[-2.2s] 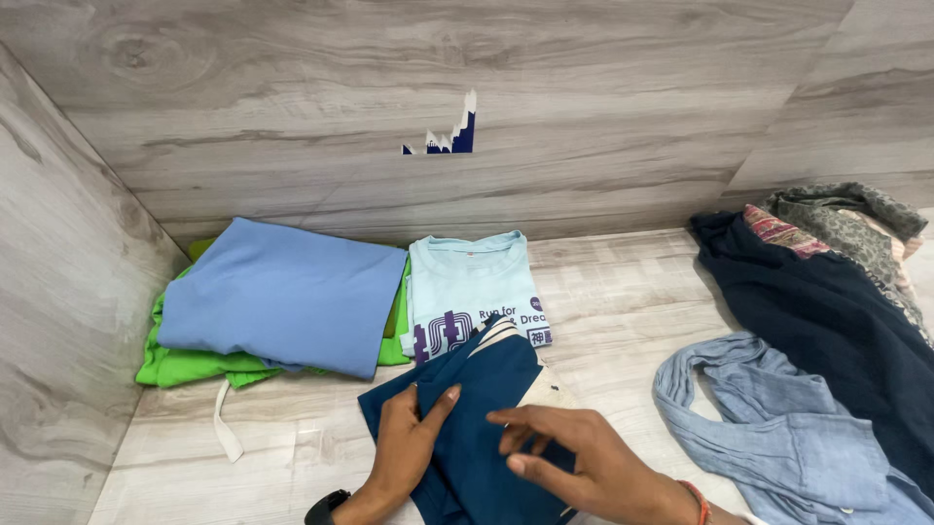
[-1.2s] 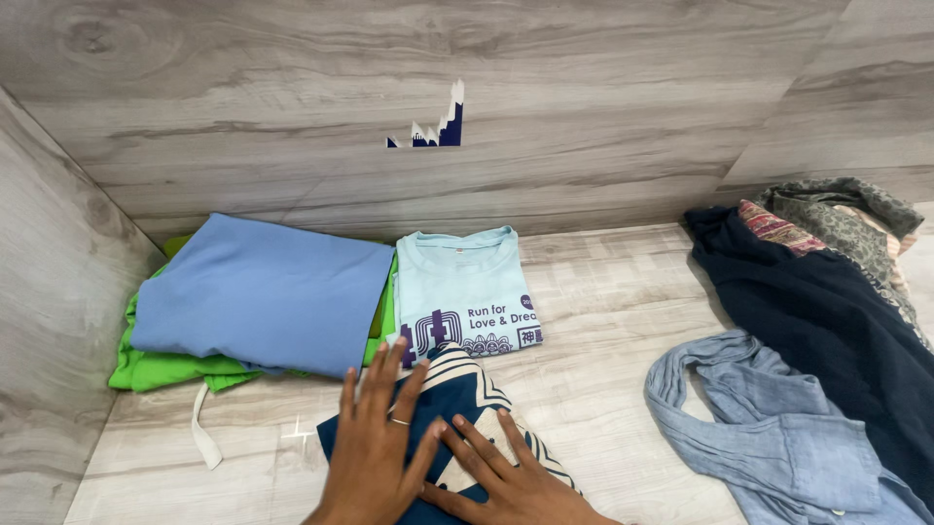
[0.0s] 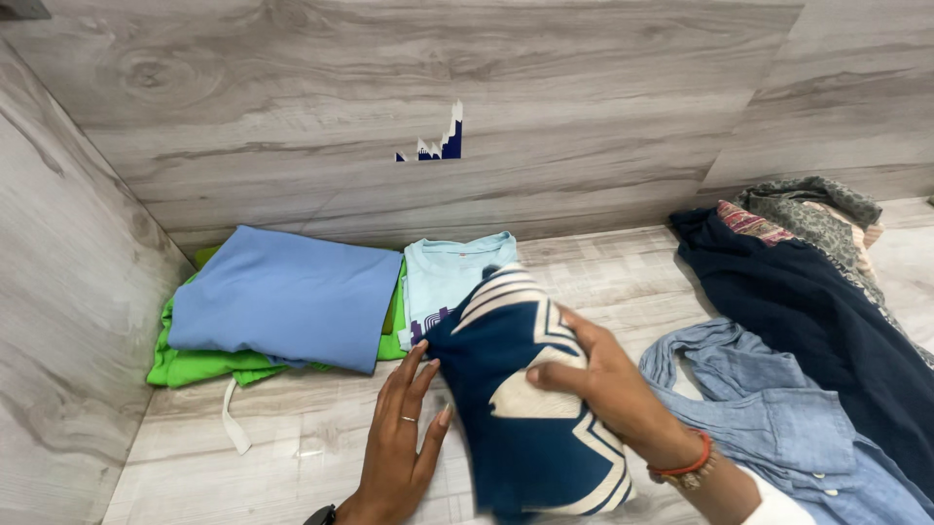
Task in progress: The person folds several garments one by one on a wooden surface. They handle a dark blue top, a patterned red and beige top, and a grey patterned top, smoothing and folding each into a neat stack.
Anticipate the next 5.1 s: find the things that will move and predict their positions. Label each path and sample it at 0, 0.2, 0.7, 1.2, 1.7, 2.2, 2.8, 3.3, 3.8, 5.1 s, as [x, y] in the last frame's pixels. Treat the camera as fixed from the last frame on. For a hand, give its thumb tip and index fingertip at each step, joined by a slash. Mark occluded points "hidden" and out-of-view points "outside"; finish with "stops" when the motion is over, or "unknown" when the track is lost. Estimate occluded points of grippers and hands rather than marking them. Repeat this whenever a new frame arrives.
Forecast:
teal T-shirt with cream spider print: [528, 397] [526, 318] [492, 435] [480, 450] [470, 378] [466, 239] [451, 262] [453, 270] [450, 266] [557, 256]
left hand: [444, 411]/[433, 361] [416, 393]/[420, 359] [444, 402]/[427, 372] [455, 419]/[442, 382] [463, 363]/[458, 306] [416, 228]/[378, 188] [457, 291]/[434, 256] [454, 292]/[430, 251] [471, 309]/[459, 270] [535, 236]/[527, 236]
right hand: [535, 377]/[528, 319] [550, 382]/[541, 294] [542, 429]/[525, 345] [514, 450]/[497, 379] [515, 384]/[495, 351] [507, 264]/[521, 245] [478, 275]/[507, 215] [469, 301]/[481, 260] [471, 291]/[483, 258] [550, 312]/[538, 251]

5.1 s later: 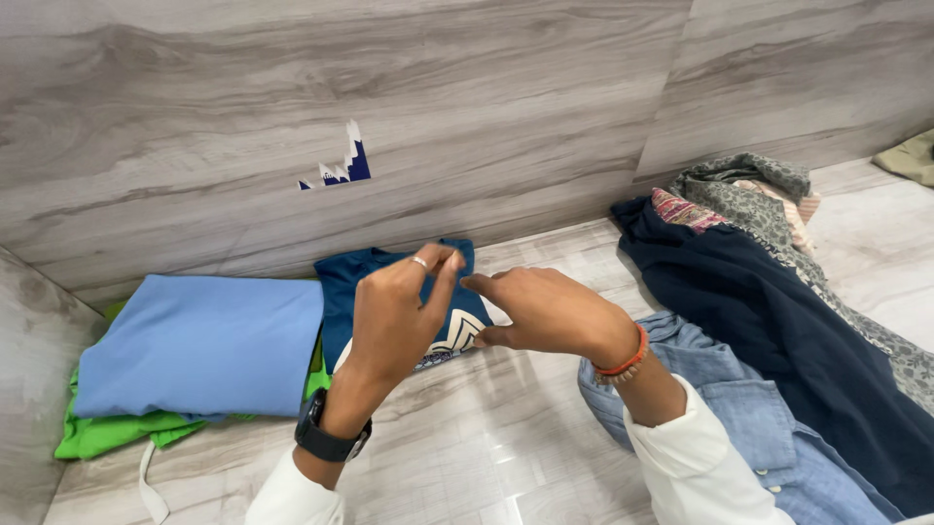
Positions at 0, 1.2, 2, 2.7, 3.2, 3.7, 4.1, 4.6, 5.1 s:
navy top with patterned trim: [773, 335] [819, 371] [714, 275] [557, 251] [478, 277] [479, 259] [493, 306] [471, 369] [288, 366]
left hand: [452, 267]/[447, 267] [558, 256]/[562, 249] [560, 266]/[545, 226] [344, 174]/[338, 157] [56, 221]/[58, 178] [48, 220]/[18, 162] [373, 189]/[353, 160] [426, 305]/[412, 264] [67, 343]/[22, 329]
right hand: [479, 343]/[463, 280] [687, 278]/[707, 241] [728, 111]/[735, 115] [547, 287]/[539, 192] [629, 239]/[622, 214] [619, 198]/[614, 182] [540, 259]/[532, 250] [456, 352]/[445, 249] [473, 363]/[470, 246]

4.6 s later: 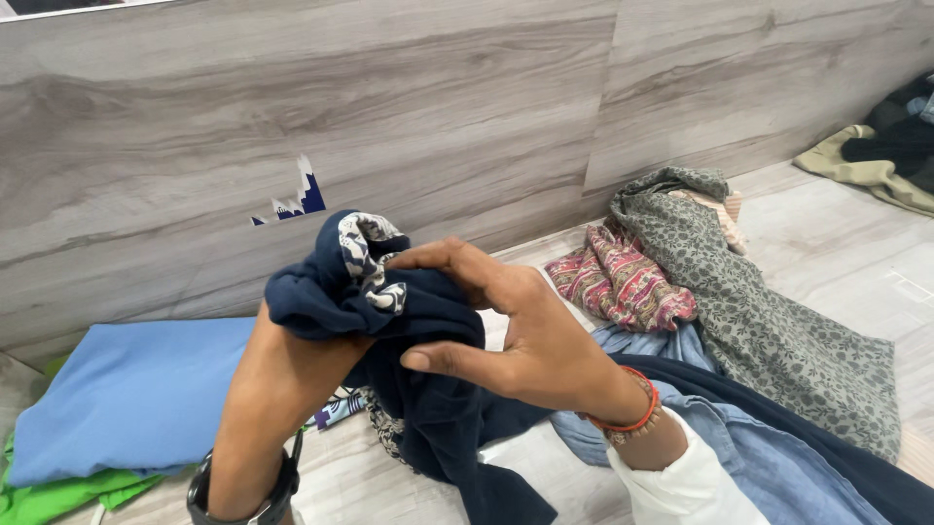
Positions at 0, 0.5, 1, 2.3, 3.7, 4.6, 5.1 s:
navy top with patterned trim: [430, 382] [260, 383] outside [366, 408] [453, 298] [397, 350] outside
left hand: [389, 325]/[373, 286] [15, 393]/outside outside [300, 370]/[261, 300] [72, 292]/[62, 277] outside outside
right hand: [411, 366]/[394, 269] [430, 376]/[419, 264] outside [403, 363]/[387, 326] [744, 74]/[722, 83] [865, 42]/[827, 52] [582, 459]/[539, 377]

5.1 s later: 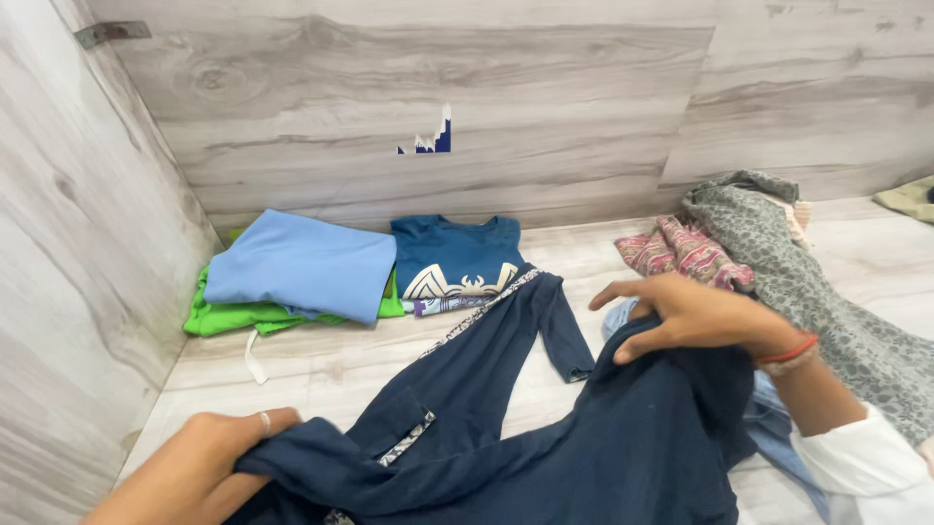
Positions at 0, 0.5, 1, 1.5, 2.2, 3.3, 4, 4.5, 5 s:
navy top with patterned trim: [547, 452] [510, 449] [527, 120] [448, 315] [462, 320] [489, 308] [481, 323] [475, 328] [505, 323]
left hand: [274, 458]/[302, 416] [389, 434]/[384, 405] [199, 79]/[172, 30] [232, 398]/[251, 360] outside/[241, 488] [406, 366]/[397, 316] [286, 403]/[255, 396] [102, 206]/[110, 208] [322, 397]/[268, 404]
right hand: [621, 357]/[594, 299] [555, 383]/[544, 352] [704, 44]/[736, 11] [707, 286]/[702, 271] [809, 276]/[798, 270] [429, 371]/[421, 322] [397, 440]/[378, 379] [387, 500]/[368, 420] [426, 417]/[418, 404]

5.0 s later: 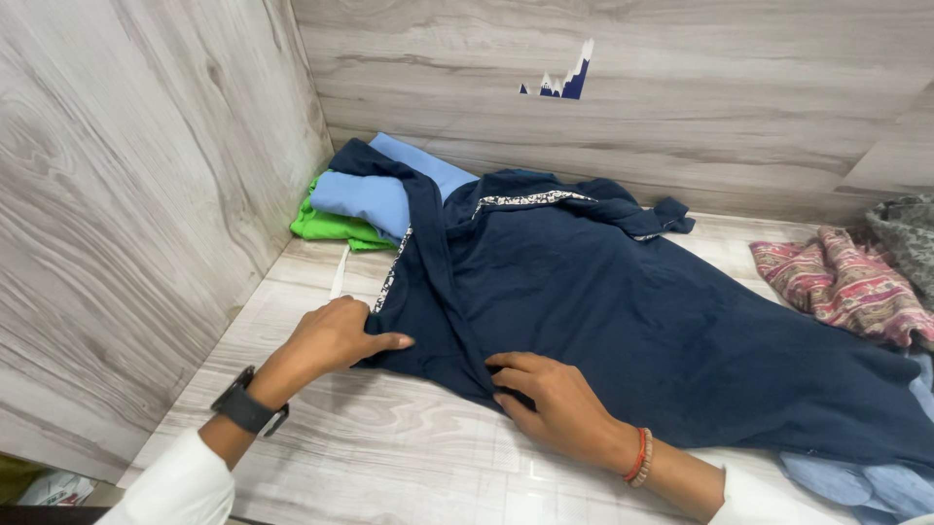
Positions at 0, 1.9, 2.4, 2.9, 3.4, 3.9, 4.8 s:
navy top with patterned trim: [606, 324] [601, 21] [594, 325] [581, 295] [579, 282] [555, 276] [543, 283]
left hand: [405, 344]/[358, 336] outside [295, 397]/[304, 368] [336, 278]/[346, 259] [372, 328]/[324, 343] [354, 286]/[309, 258] [377, 331]/[356, 334]

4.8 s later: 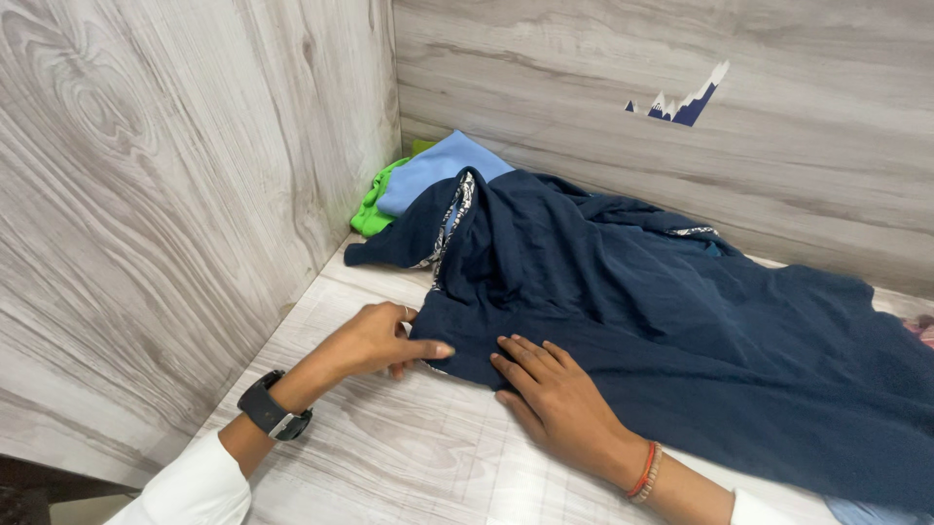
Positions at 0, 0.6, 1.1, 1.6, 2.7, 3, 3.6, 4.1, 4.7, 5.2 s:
navy top with patterned trim: [642, 328] [630, 345] [612, 346] [604, 332] [614, 359] [627, 357] [628, 349] [582, 333] [604, 322] [604, 337]
left hand: [449, 347]/[422, 343] [370, 332]/[363, 306] [621, 501]/[634, 415] [626, 419]/[626, 397] [575, 468]/[599, 396] [568, 461]/[572, 374] [578, 450]/[578, 372] [564, 395]/[563, 396] [570, 379]/[569, 384] [471, 268]/[439, 234]
right hand: [506, 399]/[498, 359] [485, 446]/[461, 408] [771, 496]/[757, 468] [926, 474]/[906, 429] [867, 464]/[847, 424] [607, 447]/[588, 383] [617, 391]/[602, 359] [456, 209]/[453, 160] outside [526, 43]/outside

